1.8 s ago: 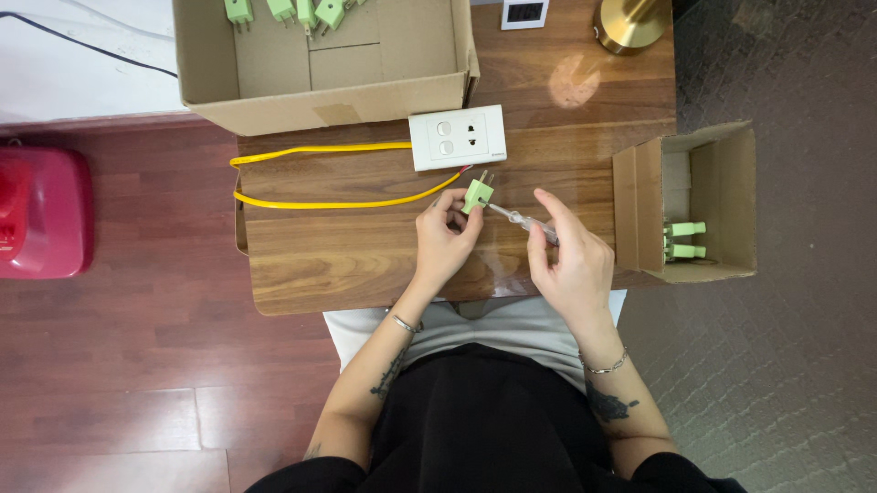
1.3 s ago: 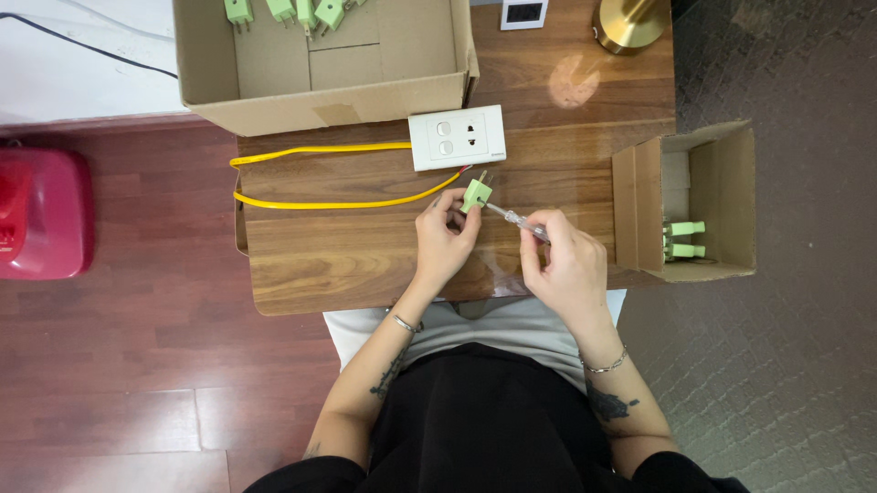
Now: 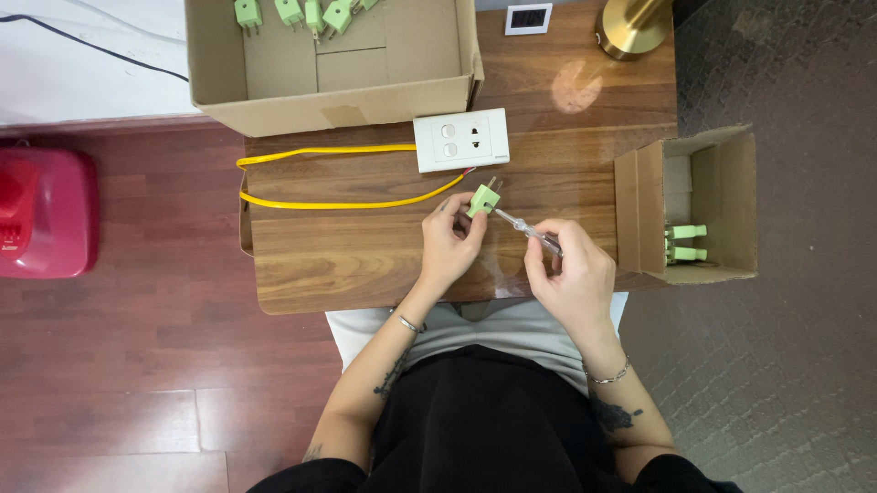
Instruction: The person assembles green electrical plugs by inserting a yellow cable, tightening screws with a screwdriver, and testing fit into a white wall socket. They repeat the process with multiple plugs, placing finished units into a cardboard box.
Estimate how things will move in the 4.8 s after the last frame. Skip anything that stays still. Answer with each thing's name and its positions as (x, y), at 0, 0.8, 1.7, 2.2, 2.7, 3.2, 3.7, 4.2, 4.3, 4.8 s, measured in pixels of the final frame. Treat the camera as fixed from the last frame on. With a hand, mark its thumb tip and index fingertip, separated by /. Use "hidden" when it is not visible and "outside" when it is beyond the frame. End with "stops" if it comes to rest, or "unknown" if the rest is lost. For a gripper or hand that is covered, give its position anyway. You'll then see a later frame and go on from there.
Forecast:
green two-pin plug: (482, 200) (477, 201) (476, 201) (479, 202) (480, 199) (479, 196) (576, 184) (644, 185) stops
clear-handled tester screwdriver: (526, 227) (515, 222) (523, 222) (557, 191) (549, 169) (545, 163) stops
left hand: (480, 213)/(480, 200) (473, 213)/(473, 201) (472, 214)/(473, 197) (473, 213)/(473, 200) (475, 214)/(473, 200) (469, 209)/(470, 197) (567, 199)/(562, 176) (622, 161)/(637, 144) (619, 153)/(627, 151) (616, 173)/(626, 169)
right hand: (532, 240)/(535, 230) (519, 234)/(527, 231) (531, 221)/(543, 225) (564, 204)/(575, 205) (544, 184)/(558, 183) (542, 178)/(553, 173) (519, 156)/(521, 148) (498, 149)/(497, 146) stops

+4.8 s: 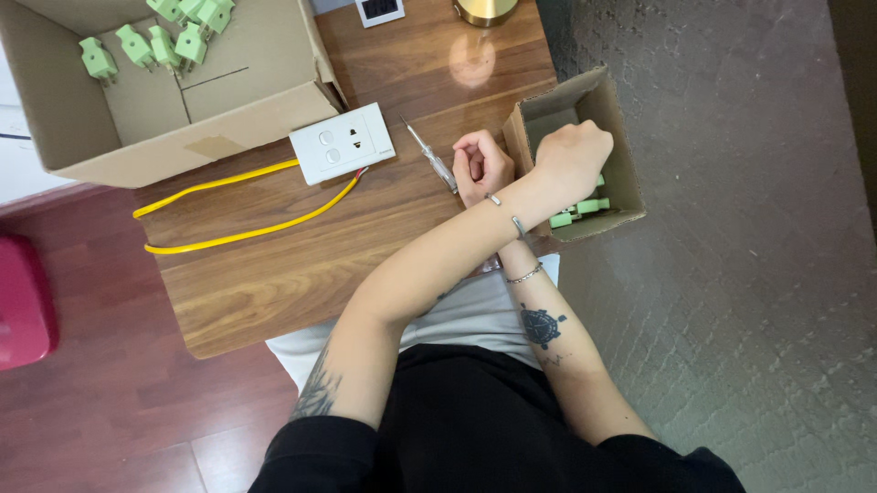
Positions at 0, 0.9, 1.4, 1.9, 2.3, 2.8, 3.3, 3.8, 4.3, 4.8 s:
green two-pin plug: (598, 181) (633, 196) stops
clear-handled tester screwdriver: (433, 159) (433, 159) (433, 159) (433, 159) (433, 159) (433, 159) (433, 159) (491, 157) (486, 156) (499, 159)
green two-pin plug: hidden hidden hidden outside (376, 106) (439, 217) (457, 203) stops
right hand: (460, 151)/(458, 150) (515, 157)/(509, 159) (523, 170)/(519, 168) (530, 168)/(526, 167) (534, 168)/(530, 167) (531, 169)/(527, 166) (531, 169)/(527, 166) (505, 179)/(518, 175) (500, 181)/(515, 176) (514, 173)/(528, 169)

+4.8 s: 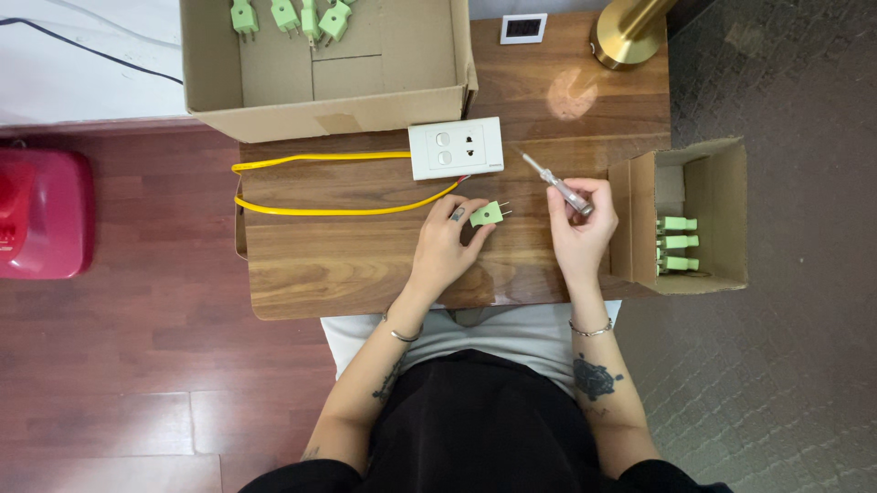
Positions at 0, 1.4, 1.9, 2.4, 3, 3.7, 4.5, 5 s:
clear-handled tester screwdriver: (556, 183) (502, 192) (491, 193) (498, 213) (490, 198) stops
right hand: (550, 188)/(565, 186) (483, 197)/(498, 193) (480, 203)/(484, 201) (500, 215)/(479, 204) (492, 201)/(491, 200) (481, 212)/(492, 195) (482, 215)/(487, 200) (485, 217)/(488, 179)

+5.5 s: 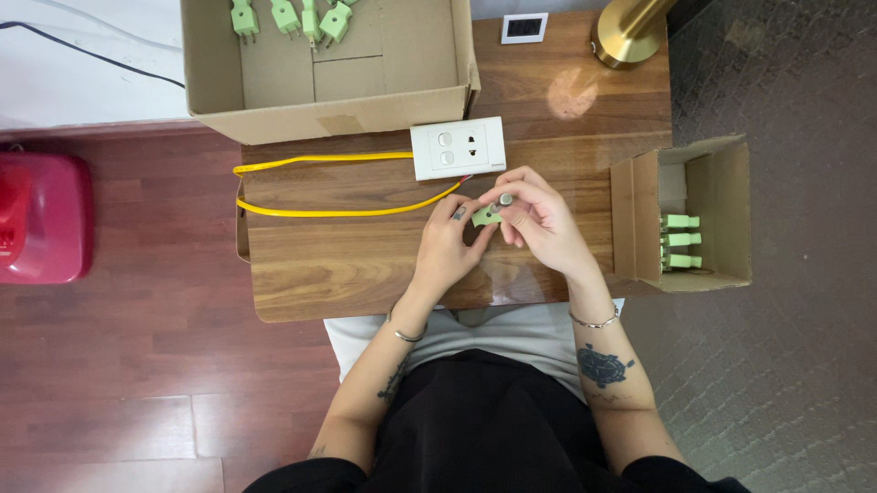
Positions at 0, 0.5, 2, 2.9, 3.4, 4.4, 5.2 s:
clear-handled tester screwdriver: (502, 204) (503, 205) (500, 198) (497, 201) (502, 211) (500, 206) (562, 172)
right hand: (502, 204)/(486, 196) (481, 216)/(495, 194) (506, 197)/(484, 190) (498, 203)/(481, 187) (477, 225)/(491, 204) (489, 211)/(492, 196) (559, 184)/(566, 185)

